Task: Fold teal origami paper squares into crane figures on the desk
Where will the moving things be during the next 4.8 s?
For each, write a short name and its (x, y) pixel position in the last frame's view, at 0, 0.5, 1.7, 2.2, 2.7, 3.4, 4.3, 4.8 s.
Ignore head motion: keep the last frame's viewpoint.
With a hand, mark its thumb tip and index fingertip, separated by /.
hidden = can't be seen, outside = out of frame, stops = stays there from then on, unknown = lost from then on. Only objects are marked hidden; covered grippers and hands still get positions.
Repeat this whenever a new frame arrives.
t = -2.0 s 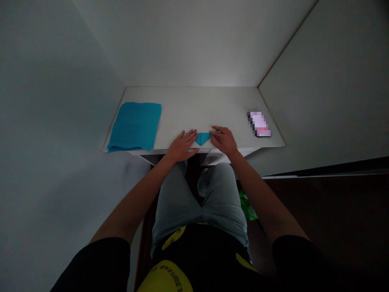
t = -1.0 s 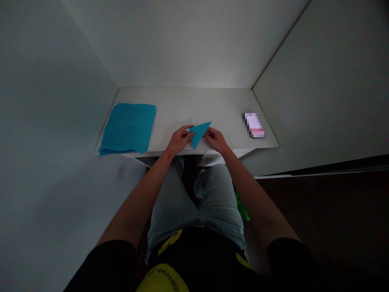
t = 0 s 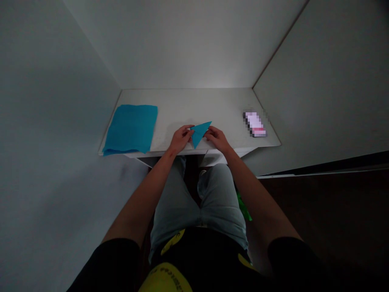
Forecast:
left hand: (195, 130)/(194, 127) (199, 135)/(198, 130) (198, 134)/(197, 132) (200, 139)/(197, 139) (196, 129)/(197, 137) (184, 121)/(183, 128) (199, 146)/(199, 135) (189, 137)/(186, 128)
right hand: (203, 135)/(201, 129) (202, 135)/(200, 130) (200, 139)/(200, 129) (202, 133)/(203, 136) (204, 128)/(206, 135) (213, 123)/(216, 126) (198, 141)/(195, 132) (209, 137)/(211, 125)

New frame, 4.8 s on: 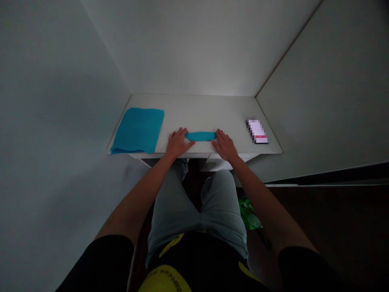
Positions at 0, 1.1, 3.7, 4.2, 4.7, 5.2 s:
teal origami paper: (201, 136) (204, 138) (239, 122) stops
left hand: (192, 141)/(189, 132) (189, 137)/(192, 136) (193, 142)/(189, 133) (194, 142)/(190, 132) (165, 145)/(163, 133) (132, 135)/(134, 135)

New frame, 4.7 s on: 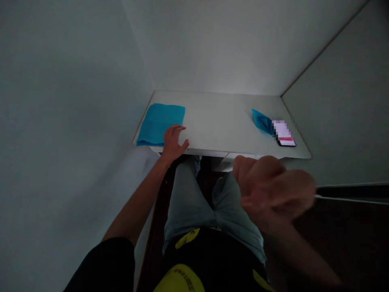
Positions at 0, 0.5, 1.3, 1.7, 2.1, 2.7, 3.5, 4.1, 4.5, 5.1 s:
teal origami paper: (160, 123) (166, 121) (207, 135) (213, 136) (220, 145) (214, 136) (216, 136) (214, 136) (211, 135) (215, 137)
left hand: (185, 141)/(184, 129) (157, 129)/(158, 129) (188, 129)/(187, 129) (197, 114)/(205, 120) (223, 146)/(223, 135) (214, 138)/(212, 127) (215, 142)/(210, 126) (216, 139)/(213, 126) stops
right hand: (248, 197)/(252, 199) (225, 187)/(226, 188) (236, 142)/(234, 134) (224, 146)/(219, 144) (236, 137)/(229, 136) (217, 136)/(216, 134) (224, 131)/(232, 123) (220, 144)/(215, 138) (215, 137)/(214, 129) (224, 154)/(225, 138)

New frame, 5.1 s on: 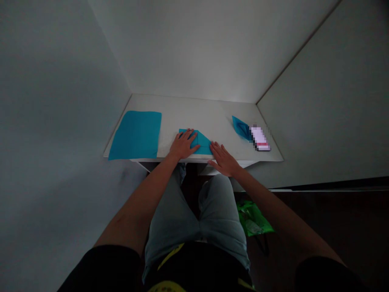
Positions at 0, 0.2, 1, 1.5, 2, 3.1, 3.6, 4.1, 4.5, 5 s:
teal origami paper: (198, 143) (197, 141) (191, 141) (196, 142) (197, 144) (196, 145) (194, 148) (194, 151) (193, 151) (194, 147)
left hand: (198, 145)/(197, 133) (198, 146)/(197, 133) (188, 135)/(181, 128) (197, 148)/(195, 137) (197, 140)/(199, 131) (192, 156)/(193, 146) (186, 147)/(187, 138) (185, 165)/(190, 148) (182, 150)/(181, 150) (179, 145)/(176, 138)
right hand: (207, 161)/(207, 144) (200, 153)/(200, 140) (191, 155)/(195, 137) (192, 154)/(195, 137) (191, 155)/(193, 138) (205, 155)/(205, 147) (207, 149)/(204, 141) (203, 162)/(200, 149) (208, 154)/(208, 152) (209, 145)/(208, 138)

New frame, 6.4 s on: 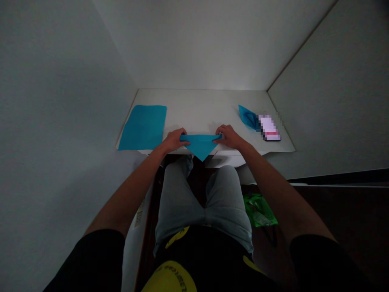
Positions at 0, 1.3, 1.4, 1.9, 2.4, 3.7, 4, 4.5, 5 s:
teal origami paper: (201, 145) (201, 135) (200, 136) (200, 141) (199, 141) (204, 142) stops
left hand: (189, 142)/(187, 136) (186, 138)/(184, 139) (186, 137)/(185, 137) (189, 148)/(190, 139) (189, 146)/(189, 144) (201, 149)/(200, 139) stops
right hand: (213, 141)/(214, 137) (214, 138)/(214, 139) (214, 137)/(214, 138) (212, 152)/(210, 141) (212, 146)/(210, 143) (218, 152)/(221, 143) (215, 150)/(215, 146) stops

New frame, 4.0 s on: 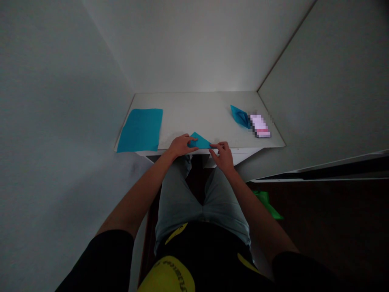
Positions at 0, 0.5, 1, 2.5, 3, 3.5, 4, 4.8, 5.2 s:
teal origami paper: (199, 142) (199, 142) (199, 142) (206, 129) (197, 139) (199, 142) (198, 144) (198, 142) (197, 139)
left hand: (197, 148)/(196, 140) (196, 149)/(196, 141) (195, 149)/(196, 141) (197, 138)/(199, 133) (188, 138)/(192, 130) (193, 146)/(196, 139) (190, 144)/(188, 144) (195, 152)/(198, 136) (192, 141)/(190, 143)
right hand: (210, 149)/(210, 145) (209, 147)/(208, 146) (209, 147)/(210, 147) (202, 134)/(203, 133) (207, 136)/(201, 130) (208, 144)/(205, 141) (208, 142)/(208, 143) (204, 147)/(200, 137) (206, 141)/(205, 141)

